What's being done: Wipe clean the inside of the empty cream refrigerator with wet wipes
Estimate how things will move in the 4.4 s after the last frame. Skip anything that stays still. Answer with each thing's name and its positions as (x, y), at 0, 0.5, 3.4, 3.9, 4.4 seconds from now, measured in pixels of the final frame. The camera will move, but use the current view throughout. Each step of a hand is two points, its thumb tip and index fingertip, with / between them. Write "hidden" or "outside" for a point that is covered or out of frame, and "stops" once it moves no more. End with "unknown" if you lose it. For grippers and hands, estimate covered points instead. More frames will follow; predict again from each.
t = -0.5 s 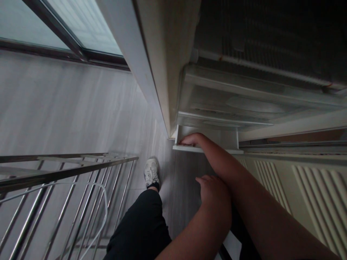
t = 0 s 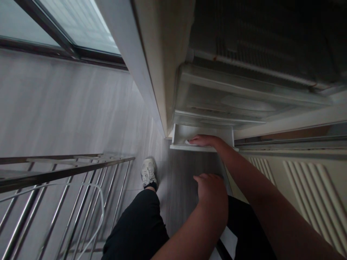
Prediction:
white wet wipe: (189, 142) (218, 142) hidden hidden (206, 144)
left hand: (218, 186)/(213, 179) (218, 186)/(214, 179) (216, 187)/(210, 182) (217, 189)/(212, 183) (225, 189)/(219, 182)
right hand: (189, 143)/(189, 147) (220, 146)/(219, 146) unknown

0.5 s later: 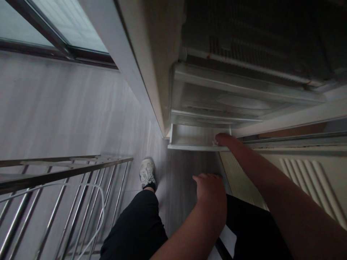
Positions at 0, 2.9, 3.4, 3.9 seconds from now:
white wet wipe: (216, 141) hidden hidden (204, 143)
left hand: (215, 185)/(211, 178) (214, 186)/(208, 180) (215, 188)/(210, 182) (223, 187)/(216, 181)

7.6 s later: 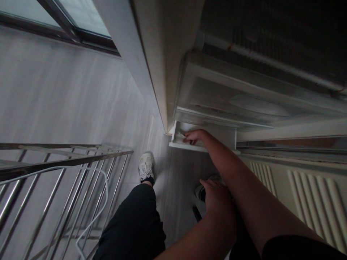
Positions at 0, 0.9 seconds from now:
left hand: (225, 191)/(217, 186) (224, 200)/(221, 192)

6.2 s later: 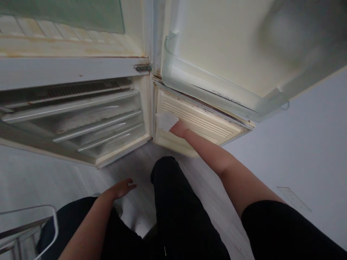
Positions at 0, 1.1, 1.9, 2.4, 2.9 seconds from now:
white wet wipe: (166, 121) (218, 128) (213, 136) (198, 134) hidden
left hand: (136, 185)/(133, 184) (182, 111)/(183, 99) (183, 109)/(181, 98) stops
right hand: (167, 127)/(166, 127) (213, 129)/(221, 125) (218, 135)/(218, 135) (202, 133)/(203, 132) unknown

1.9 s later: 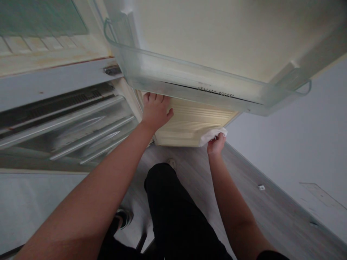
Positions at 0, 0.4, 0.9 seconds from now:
white wet wipe: (214, 134) (196, 134) hidden
right hand: (220, 133)/(220, 133) (201, 132)/(202, 131) unknown

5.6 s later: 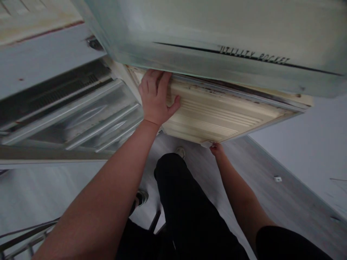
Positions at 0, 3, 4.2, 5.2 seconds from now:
white wet wipe: (207, 144) (196, 139) (291, 118) (298, 141)
cream ribbed freezer door: (211, 114) (210, 116) (210, 129) (197, 134)
left hand: (181, 98)/(172, 74) (178, 94)/(170, 76) (186, 120)/(175, 98) (169, 234)/(171, 224)
right hand: (214, 137)/(212, 139) (199, 145)/(195, 142) (302, 125)/(290, 122) (305, 148)/(289, 138)

